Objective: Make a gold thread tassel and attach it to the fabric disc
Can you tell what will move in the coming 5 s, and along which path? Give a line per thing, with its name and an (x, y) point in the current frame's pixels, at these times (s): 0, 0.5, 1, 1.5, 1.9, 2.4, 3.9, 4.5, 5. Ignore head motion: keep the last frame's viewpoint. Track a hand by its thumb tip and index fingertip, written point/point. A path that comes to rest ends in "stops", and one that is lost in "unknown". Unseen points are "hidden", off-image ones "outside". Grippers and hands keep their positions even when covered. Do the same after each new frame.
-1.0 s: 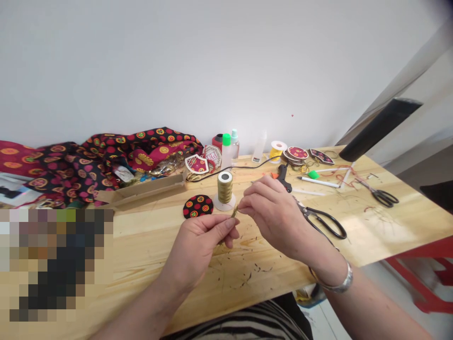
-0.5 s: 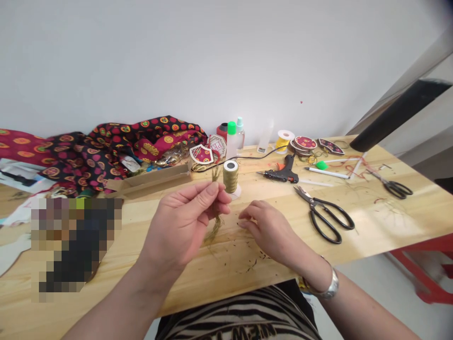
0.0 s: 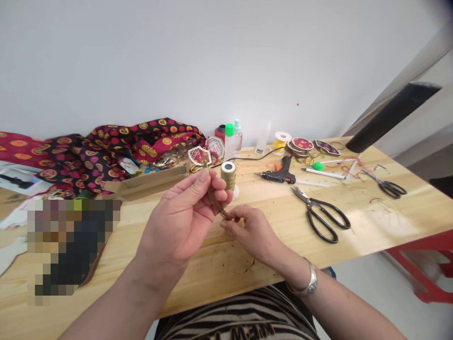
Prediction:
gold thread bundle: (216, 202) (213, 200) (190, 190) (219, 219) (231, 211) (225, 218) (220, 216) (233, 209) (232, 208)
left hand: (207, 174)/(214, 175) (185, 171)/(187, 168) (177, 174)/(179, 169) (225, 200)/(224, 201) (238, 209)/(239, 206) (235, 211)/(236, 212) (229, 207)/(231, 207) (239, 213)/(241, 219) (240, 213)/(237, 222)
right hand: (223, 223)/(225, 225) (246, 217)/(239, 208) (277, 211)/(276, 218) (268, 196)/(270, 206) (241, 211)/(240, 218) (251, 205)/(252, 211) (264, 207)/(263, 214) (242, 208)/(239, 217) (265, 187)/(257, 184)

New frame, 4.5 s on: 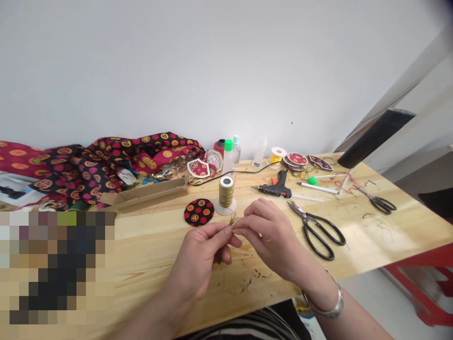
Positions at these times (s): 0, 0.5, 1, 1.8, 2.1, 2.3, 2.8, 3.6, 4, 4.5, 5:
gold thread bundle: (231, 225) (230, 223) (235, 225) (234, 235) (234, 236) (235, 234) (229, 229) (200, 173) (179, 152) (171, 185) (175, 245)
left hand: (237, 229)/(239, 235) (238, 229)/(235, 238) (240, 229)/(238, 241) (242, 233)/(238, 253) (241, 234)/(236, 255) (241, 235)/(239, 253) (231, 227)/(237, 235) (206, 181)/(206, 177) (178, 147)/(179, 145) (123, 186)/(109, 218) (161, 243)/(146, 275)
right hand: (240, 224)/(237, 233) (262, 203)/(254, 200) (237, 229)/(235, 229) (235, 235)/(234, 230) (237, 235)/(235, 233) (237, 234)/(240, 236) (232, 223)/(239, 230) (195, 204)/(185, 151) (193, 166)/(189, 166) (216, 142)/(218, 149) (289, 224)/(277, 220)

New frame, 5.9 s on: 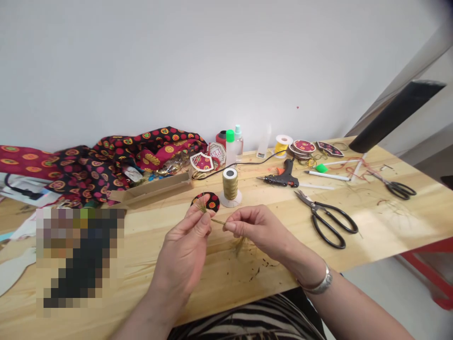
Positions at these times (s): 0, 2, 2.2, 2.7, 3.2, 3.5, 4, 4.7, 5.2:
gold thread bundle: (219, 222) (218, 251) (239, 244) (237, 243) (236, 234) (235, 232) (224, 231) (221, 229) (216, 229)
large black scissors: (323, 215) (323, 215) (323, 215) (323, 215) (323, 215) (323, 215) (318, 211) (311, 222) (293, 236)
left hand: (213, 212)/(213, 209) (172, 247)/(172, 233) (250, 263)/(248, 221) (233, 247)/(248, 245) (234, 239)/(239, 252) (237, 236)/(238, 252) (228, 233)/(230, 236) (224, 230)/(227, 231) (219, 229)/(222, 230)
right hand: (225, 225)/(228, 235) (244, 240)/(243, 249) (244, 239)/(242, 252) (242, 240)/(237, 248) (253, 236)/(247, 235) (256, 233)/(247, 227) (320, 219)/(323, 214) (316, 236)/(311, 227) unknown

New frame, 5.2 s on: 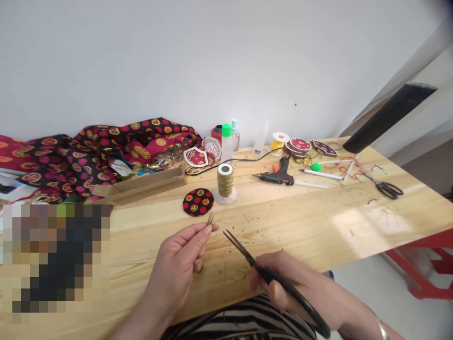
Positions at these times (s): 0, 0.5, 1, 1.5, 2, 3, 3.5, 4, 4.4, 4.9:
gold thread bundle: (209, 227) (216, 231) (218, 233) (209, 229) (196, 233) (201, 241) (212, 247) (236, 248) (237, 244) (238, 241)
large black scissors: (288, 235) (259, 257) (257, 254) (259, 261) (319, 224) (328, 225) stops
left hand: (212, 226)/(215, 228) (219, 237)/(224, 237) (221, 239)/(225, 238) (212, 232)/(215, 233) (199, 222)/(201, 224) (198, 213)/(205, 218) (188, 210)/(195, 212) (195, 231)/(206, 216) (229, 245)/(243, 234) (234, 247)/(240, 253)

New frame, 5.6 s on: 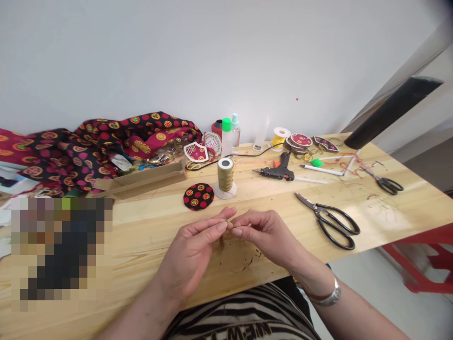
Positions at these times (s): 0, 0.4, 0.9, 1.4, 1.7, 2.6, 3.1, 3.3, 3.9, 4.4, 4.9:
gold thread bundle: (229, 228) (226, 220) (220, 226) (218, 230) (216, 233) (213, 252) (216, 254) (215, 256) (213, 250) stops
left hand: (227, 223)/(233, 220) (219, 212)/(226, 209) (214, 209)/(221, 205) (212, 209)/(219, 206) (207, 211)/(211, 206) (225, 224)/(226, 225) (227, 225)/(227, 227) (225, 224)/(225, 227) (224, 221)/(223, 223) stops
right hand: (231, 231)/(229, 237) (230, 225)/(227, 237) (225, 223)/(223, 234) (222, 229)/(219, 243) (218, 248)/(221, 265) (287, 186)/(283, 188) (258, 222)/(255, 228) (241, 257)/(235, 257) (246, 244)/(238, 249) (280, 201)/(272, 205) (308, 157)/(308, 161)

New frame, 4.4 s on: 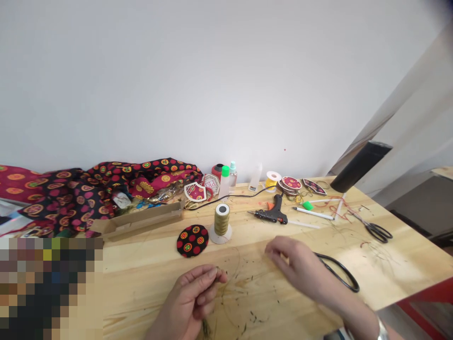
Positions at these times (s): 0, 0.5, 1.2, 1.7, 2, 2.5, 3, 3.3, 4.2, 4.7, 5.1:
gold thread bundle: (206, 316) (207, 315) (206, 319) (205, 310) (216, 272) (219, 278) (222, 279) (218, 277) (221, 279) stops
yellow cord loop: hidden (297, 200) (299, 198) (248, 271) (221, 295) (224, 288) (229, 287) (224, 287) (226, 288) (224, 289) (226, 292)
left hand: (220, 272)/(219, 274) (221, 273)/(220, 277) (219, 275)/(219, 279) (219, 267)/(223, 274) (219, 272)/(222, 270) (221, 280)/(225, 276) (224, 281)/(228, 277) (220, 278)/(224, 276) (223, 281)/(225, 287) (220, 281)/(225, 283) (222, 283)/(224, 291)
right hand: (276, 251)/(268, 254) (300, 201)/(301, 205) (297, 195)/(302, 199) (257, 261)/(258, 263) (222, 285)/(225, 288) (222, 281)/(227, 285) (229, 276)/(234, 283) (228, 264)/(231, 279) (230, 270)/(229, 282) (227, 279)/(222, 271) (232, 280)/(223, 285)

